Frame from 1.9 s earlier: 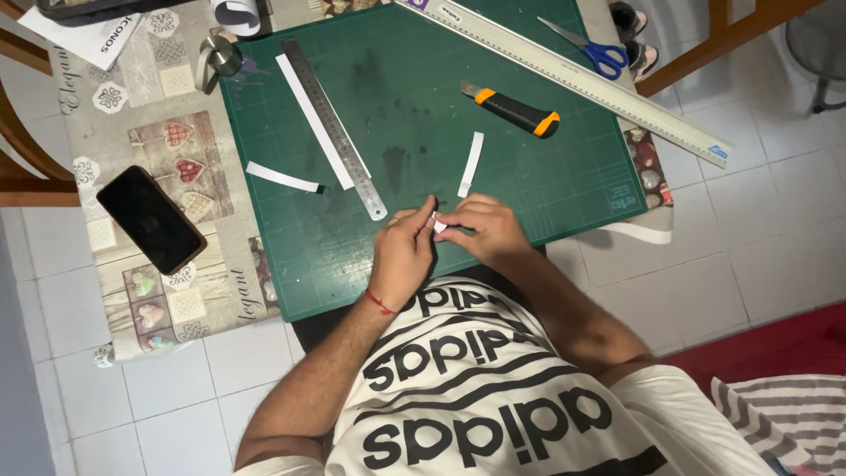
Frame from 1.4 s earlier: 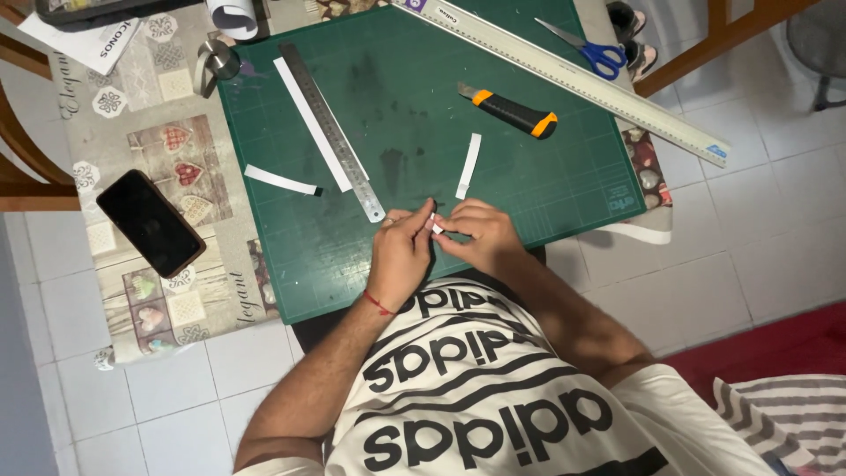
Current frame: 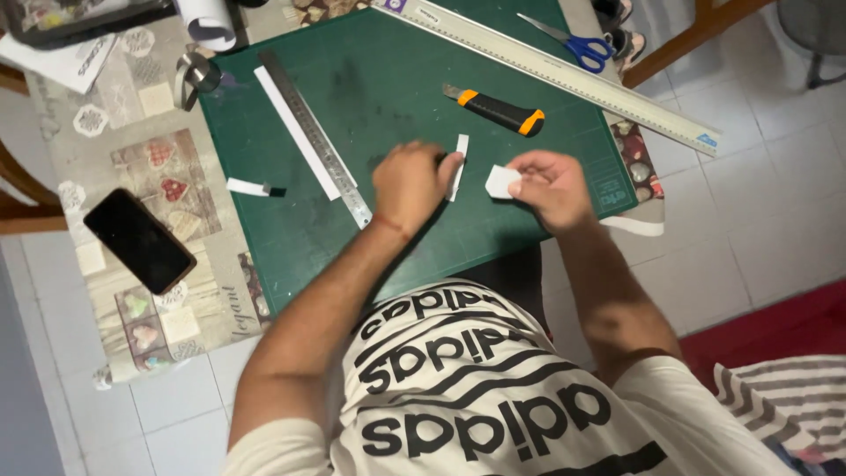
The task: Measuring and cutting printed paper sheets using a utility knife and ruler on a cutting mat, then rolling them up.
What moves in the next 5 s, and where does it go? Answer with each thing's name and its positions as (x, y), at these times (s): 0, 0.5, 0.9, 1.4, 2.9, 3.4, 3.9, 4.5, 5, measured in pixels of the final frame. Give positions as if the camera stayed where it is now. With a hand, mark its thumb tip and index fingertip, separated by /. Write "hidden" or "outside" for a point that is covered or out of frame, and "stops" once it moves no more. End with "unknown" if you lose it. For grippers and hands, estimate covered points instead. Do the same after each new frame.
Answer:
small folded white paper piece: (502, 182) (426, 144) (379, 141) (378, 142) (380, 146) (381, 145) (382, 147) (391, 131) (384, 134)
short white paper strip: (457, 167) (402, 129) (368, 115) (367, 118) (385, 170) (386, 171) (388, 175) hidden hidden
left hand: (463, 167)/(443, 158) (399, 133)/(397, 112) (362, 131)/(361, 107) (386, 154)/(369, 124) (383, 150)/(381, 133) (385, 153)/(379, 131) (387, 155)/(376, 132) (389, 157)/(396, 155) (387, 146)/(387, 147)
right hand: (505, 192)/(505, 169) (431, 152)/(429, 126) (384, 146)/(379, 115) (389, 148)/(383, 116) (386, 154)/(382, 127) (387, 152)/(382, 126) (387, 150)/(383, 130) (393, 123)/(388, 121) (386, 134)/(385, 125)

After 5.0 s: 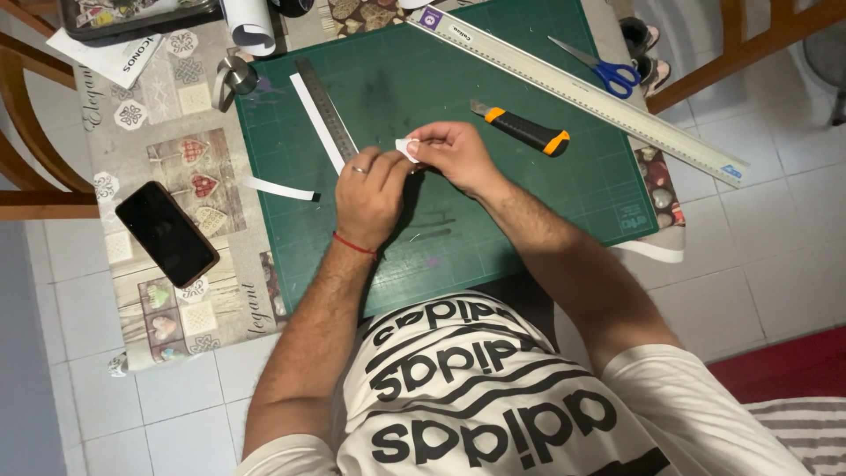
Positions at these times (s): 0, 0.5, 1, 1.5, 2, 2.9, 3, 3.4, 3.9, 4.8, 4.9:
small folded white paper piece: (407, 148) (408, 148) (408, 153) (405, 162) (404, 158) (414, 172) (414, 172) (414, 175) (403, 158) (399, 151) (400, 150)
left hand: (411, 160)/(410, 162) (405, 159)/(408, 161) (407, 162)/(406, 163) (407, 166)/(394, 149) (413, 175)/(404, 143) (420, 176)/(421, 151) (419, 176)/(421, 152) (419, 178)/(421, 155) (420, 174)/(402, 130) (400, 157)/(396, 138) (401, 158)/(396, 140)
right hand: (408, 148)/(407, 139) (410, 155)/(408, 139) (411, 164)/(406, 143) (411, 171)/(405, 148) (410, 167)/(406, 137) (411, 179)/(405, 165) (411, 180)/(405, 165) (410, 183)/(404, 167) (417, 162)/(409, 147) (406, 158)/(406, 139) (406, 159)/(406, 140)

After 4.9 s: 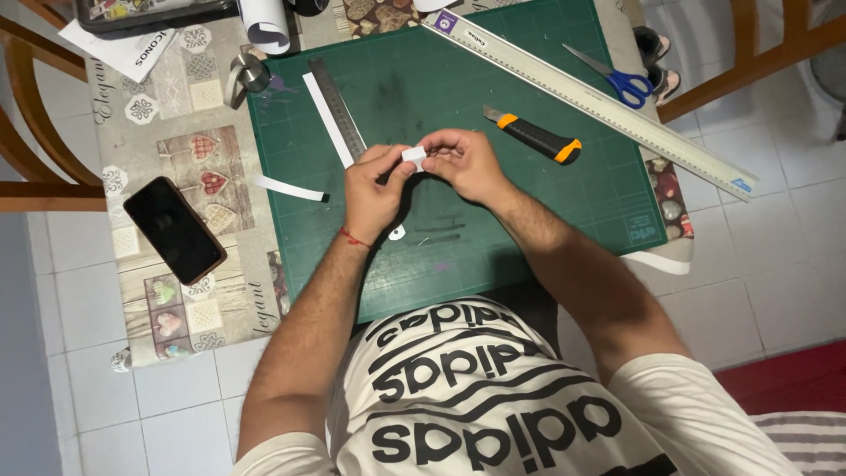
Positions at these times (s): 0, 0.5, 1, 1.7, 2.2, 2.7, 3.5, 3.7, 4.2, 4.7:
small folded white paper piece: (415, 156) (409, 155) (490, 36) (503, 3) outside stops
wide white paper strip: (326, 122) (326, 122) (326, 122) (326, 122) (326, 122) (326, 122) (362, 177) (366, 174) (371, 171) (363, 172)
steel ruler: (356, 145) (356, 145) (356, 145) (356, 145) (356, 145) (356, 145) (457, 168) (457, 171) (437, 160) (372, 78)
left hand: (415, 164)/(410, 146) (405, 155)/(392, 135) (409, 154)/(398, 132) (422, 163)/(422, 150) (417, 167)/(418, 162) (391, 224)/(367, 191) (378, 241)/(385, 228) (369, 236)/(373, 219) (364, 238)/(365, 227) (364, 238)/(372, 226)
right hand: (419, 164)/(420, 145) (413, 182)/(407, 125) (481, 58)/(488, 30) outside (434, 194)/(428, 199) (384, 233)/(369, 213) (483, 247)/(473, 216) (485, 274)/(483, 250) (500, 242)/(489, 227) (434, 138)/(413, 113)

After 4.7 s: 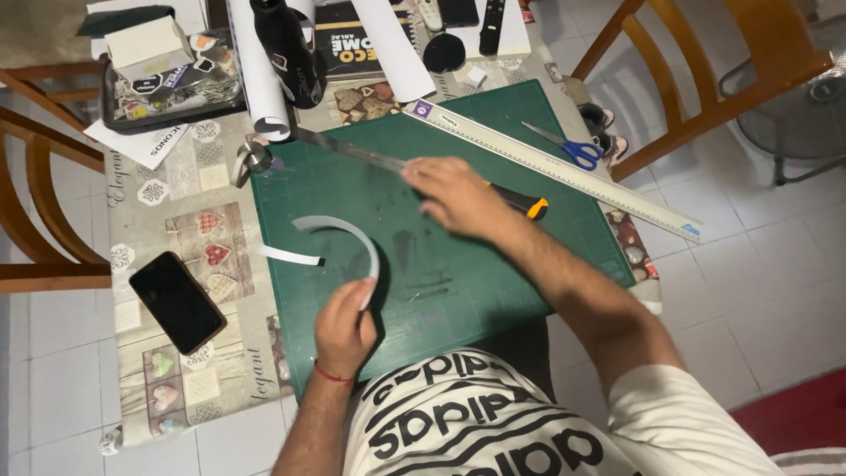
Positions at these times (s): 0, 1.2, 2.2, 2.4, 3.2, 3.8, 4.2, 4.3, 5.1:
white paper strip with black tip: (291, 257) (291, 257) (258, 215) (230, 211) hidden hidden hidden hidden (237, 188)
wide white paper strip: (357, 235) (410, 81) (410, 81) (410, 81) (410, 81) (410, 81) (410, 81) (410, 81) hidden
rolled printed paper sheet: (259, 69) (259, 69) (259, 69) (259, 69) (268, 79) (229, 74) (214, 181) (247, 220) (431, 294)
left hand: (362, 294)/(369, 282) (380, 286)/(385, 279) (290, 234)/(285, 231) (261, 228)/(257, 222) (272, 97)/(220, 84) (222, 94)/(222, 90) (225, 270)/(173, 235) (240, 326)/(196, 284) (354, 319)/(348, 264)
right hand: (420, 201)/(401, 181) (478, 136)/(476, 114) (538, 169)/(540, 164) (539, 169)/(540, 164) (540, 165)/(542, 164) (540, 165)/(541, 163) (549, 165)/(553, 160) (553, 165)/(560, 155) (495, 305)/(506, 271)

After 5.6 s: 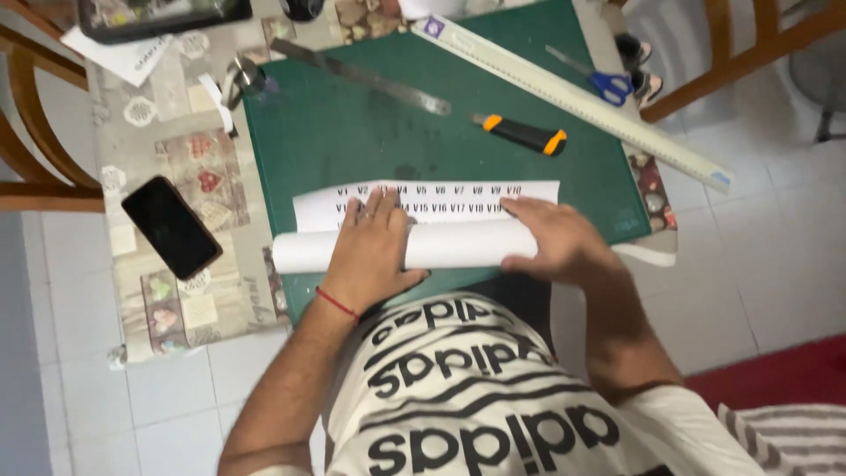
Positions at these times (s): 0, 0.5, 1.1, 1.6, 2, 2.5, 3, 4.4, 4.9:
rolled printed paper sheet: (426, 231) (423, 245) (427, 211) (413, 239) (418, 249) (419, 222) (415, 237) (411, 206) (407, 205)
left hand: (425, 278)/(401, 221) (407, 286)/(415, 252) (399, 239)/(416, 222) (406, 273)/(418, 260) (411, 276)/(416, 269) (420, 289)/(421, 266) (423, 291)/(425, 281) (383, 215)/(408, 155) (383, 210)/(405, 153)
right hand: (499, 262)/(506, 200) (519, 207)/(508, 183) (528, 176)/(525, 170) (504, 202)/(507, 174) (477, 226)/(477, 188) (459, 180)/(467, 152) (449, 203)/(460, 172) (466, 181)/(477, 135) (641, 133)/(662, 121)

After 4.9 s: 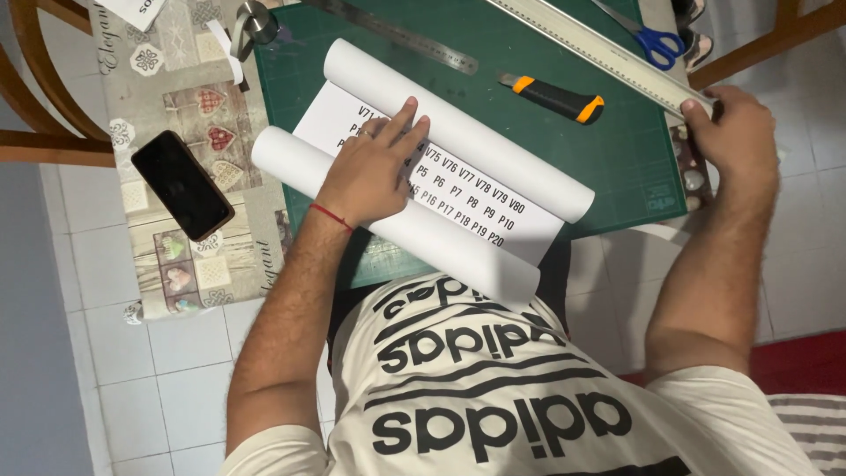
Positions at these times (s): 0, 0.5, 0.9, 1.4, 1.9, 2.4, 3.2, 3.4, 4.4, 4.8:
rolled printed paper sheet: (426, 175) (423, 175) (415, 188) (414, 200) (410, 182) (417, 182) (440, 199) (439, 197) (422, 159) (424, 165)
long white ruler with purple label: (632, 70) (631, 75) (433, 174) (433, 179) (437, 178) (445, 193) (447, 198) (445, 193) (426, 187) (426, 199)
left hand: (400, 180)/(426, 119) (401, 184)/(423, 122) (413, 203)/(415, 146) (406, 229)/(399, 211) (371, 191)/(327, 109) (345, 184)/(327, 113) (342, 219)/(320, 162) (334, 212)/(321, 158) (325, 88)/(325, 87) (329, 123)/(261, 79)
right hand: (688, 104)/(712, 91) (719, 133)/(722, 132) (573, 239)/(565, 201) (521, 243)/(522, 196) (517, 246)/(510, 199) (535, 248)/(520, 210) (548, 210)/(544, 196) (547, 207)/(544, 190) (496, 245)/(496, 241) (484, 242)/(483, 216)

